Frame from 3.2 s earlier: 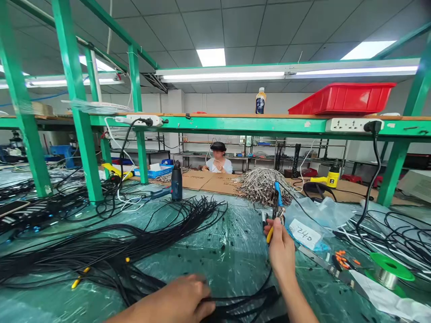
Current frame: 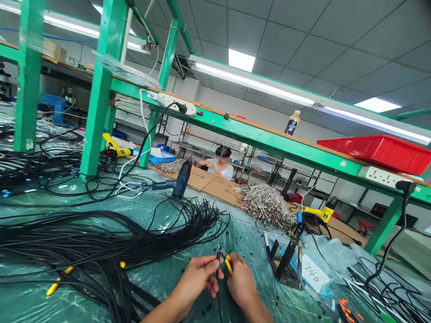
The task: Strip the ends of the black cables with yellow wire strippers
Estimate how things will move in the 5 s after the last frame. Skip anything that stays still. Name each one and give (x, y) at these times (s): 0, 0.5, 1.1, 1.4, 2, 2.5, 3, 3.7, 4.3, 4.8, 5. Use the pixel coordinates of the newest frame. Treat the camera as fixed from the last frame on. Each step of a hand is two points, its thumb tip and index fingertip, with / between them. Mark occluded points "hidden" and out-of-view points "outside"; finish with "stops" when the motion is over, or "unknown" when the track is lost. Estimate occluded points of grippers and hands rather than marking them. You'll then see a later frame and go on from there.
yellow-handled wire strippers: (228, 261) (258, 274) (326, 305) (270, 280) (251, 287) (246, 295) (243, 294) (242, 294) (244, 292) stops
single black cable: (218, 280) (224, 291) (240, 310) (242, 314) (240, 279) (241, 282) (239, 276) (239, 273) (235, 274) (239, 274) (238, 270)
left hand: (223, 260)/(224, 266) (228, 269)/(230, 275) (240, 285)/(243, 276) (239, 277)/(244, 272) (240, 271)/(243, 271) (242, 277)/(245, 276) (240, 275)/(244, 270) (241, 274)/(243, 268) (241, 274)/(241, 267) (237, 266)/(238, 258) (238, 269)/(239, 257)

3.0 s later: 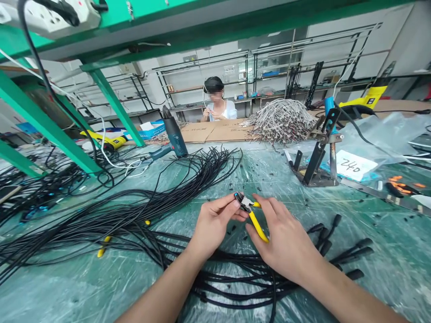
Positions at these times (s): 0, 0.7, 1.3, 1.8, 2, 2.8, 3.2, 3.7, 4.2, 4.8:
left hand: (242, 204)/(247, 197) (241, 203)/(246, 196) (242, 203)/(242, 196) (235, 198)/(237, 189) (237, 200)/(238, 188) (235, 203)/(240, 194) (235, 203)/(240, 195) (236, 202)/(242, 193) (236, 204)/(241, 195) (237, 205)/(245, 198)
right hand: (253, 225)/(255, 197) (256, 226)/(252, 205) (247, 226)/(248, 222) (250, 228)/(250, 204) (252, 226)/(251, 200) (253, 225)/(250, 201) (254, 226)/(250, 202) (250, 231)/(247, 217) (249, 227)/(248, 212) (250, 230)/(252, 223)

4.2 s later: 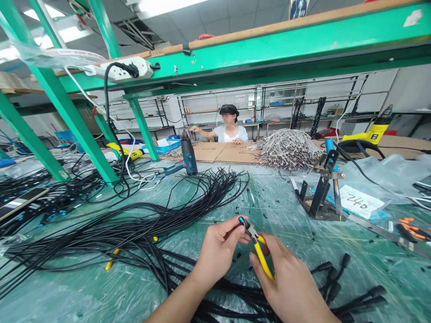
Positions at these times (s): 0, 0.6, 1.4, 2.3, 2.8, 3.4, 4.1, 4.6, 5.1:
yellow-handled wire strippers: (259, 247) (261, 248) hidden (264, 250) (263, 250) (263, 253) (263, 250) (261, 255) (260, 258)
single black cable: (246, 226) (246, 229) (244, 234) (248, 232) (247, 233) (246, 233) (246, 232) (248, 248) (248, 255)
left hand: (246, 229)/(251, 220) (248, 230)/(255, 224) (241, 222)/(254, 234) (241, 222)/(251, 226) (242, 224)/(252, 228) (242, 223)/(253, 229) (241, 222)/(249, 219) (241, 225)/(251, 225) (242, 222)/(252, 233)
right hand: (258, 255)/(257, 239) (258, 259)/(260, 251) unknown

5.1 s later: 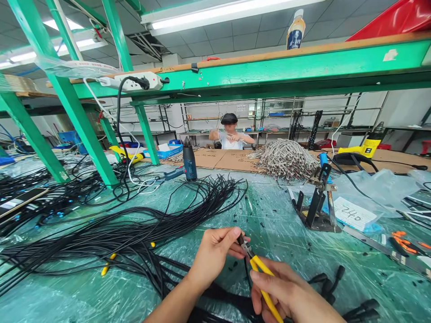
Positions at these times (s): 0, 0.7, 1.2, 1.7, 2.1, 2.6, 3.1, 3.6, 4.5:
single black cable: (246, 262) (244, 244) (244, 244) (242, 243) (244, 243) (244, 242) (248, 260) (248, 262) (245, 248)
right hand: (253, 274)/(249, 281) (263, 271)/(259, 245) (264, 273)/(258, 248) (256, 273)/(254, 257) (260, 276)/(258, 251) (260, 272)/(258, 251) (249, 274)/(251, 287) (249, 273)/(248, 277) (260, 277)/(256, 270)

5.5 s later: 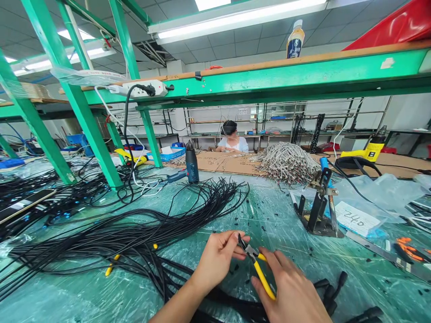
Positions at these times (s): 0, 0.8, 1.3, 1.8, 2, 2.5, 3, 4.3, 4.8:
yellow-handled wire strippers: (259, 264) hidden hidden (258, 272) (260, 270) (256, 272) (258, 268) (261, 271) (262, 270)
single black cable: (244, 246) (245, 251) (245, 255) (244, 260) (246, 265) (241, 275) (245, 251) stops

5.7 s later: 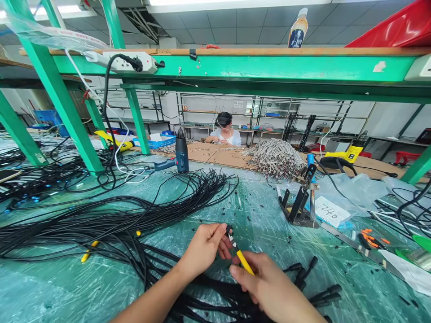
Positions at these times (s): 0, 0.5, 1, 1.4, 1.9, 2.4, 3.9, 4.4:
yellow-handled wire strippers: (241, 257) (244, 257) (244, 257) (243, 256) (243, 257) (242, 257) (244, 254) (271, 230)
single black cable: (230, 235) (230, 237) (230, 236) (231, 237) (230, 234) (229, 235) (231, 238) (214, 247)
left hand: (230, 224)/(233, 243) (230, 225)/(233, 247) (230, 226)/(235, 244) (231, 227)/(234, 247) (230, 226)/(234, 242) (229, 224)/(232, 243) (231, 230)/(235, 241) (207, 207)/(212, 218)
right hand: (234, 269)/(237, 275) (247, 266)/(247, 245) (246, 265)/(244, 255) (247, 263)/(246, 245) (235, 261)/(235, 274) (235, 266)/(241, 275) (240, 262)/(243, 267) (266, 233)/(266, 231)

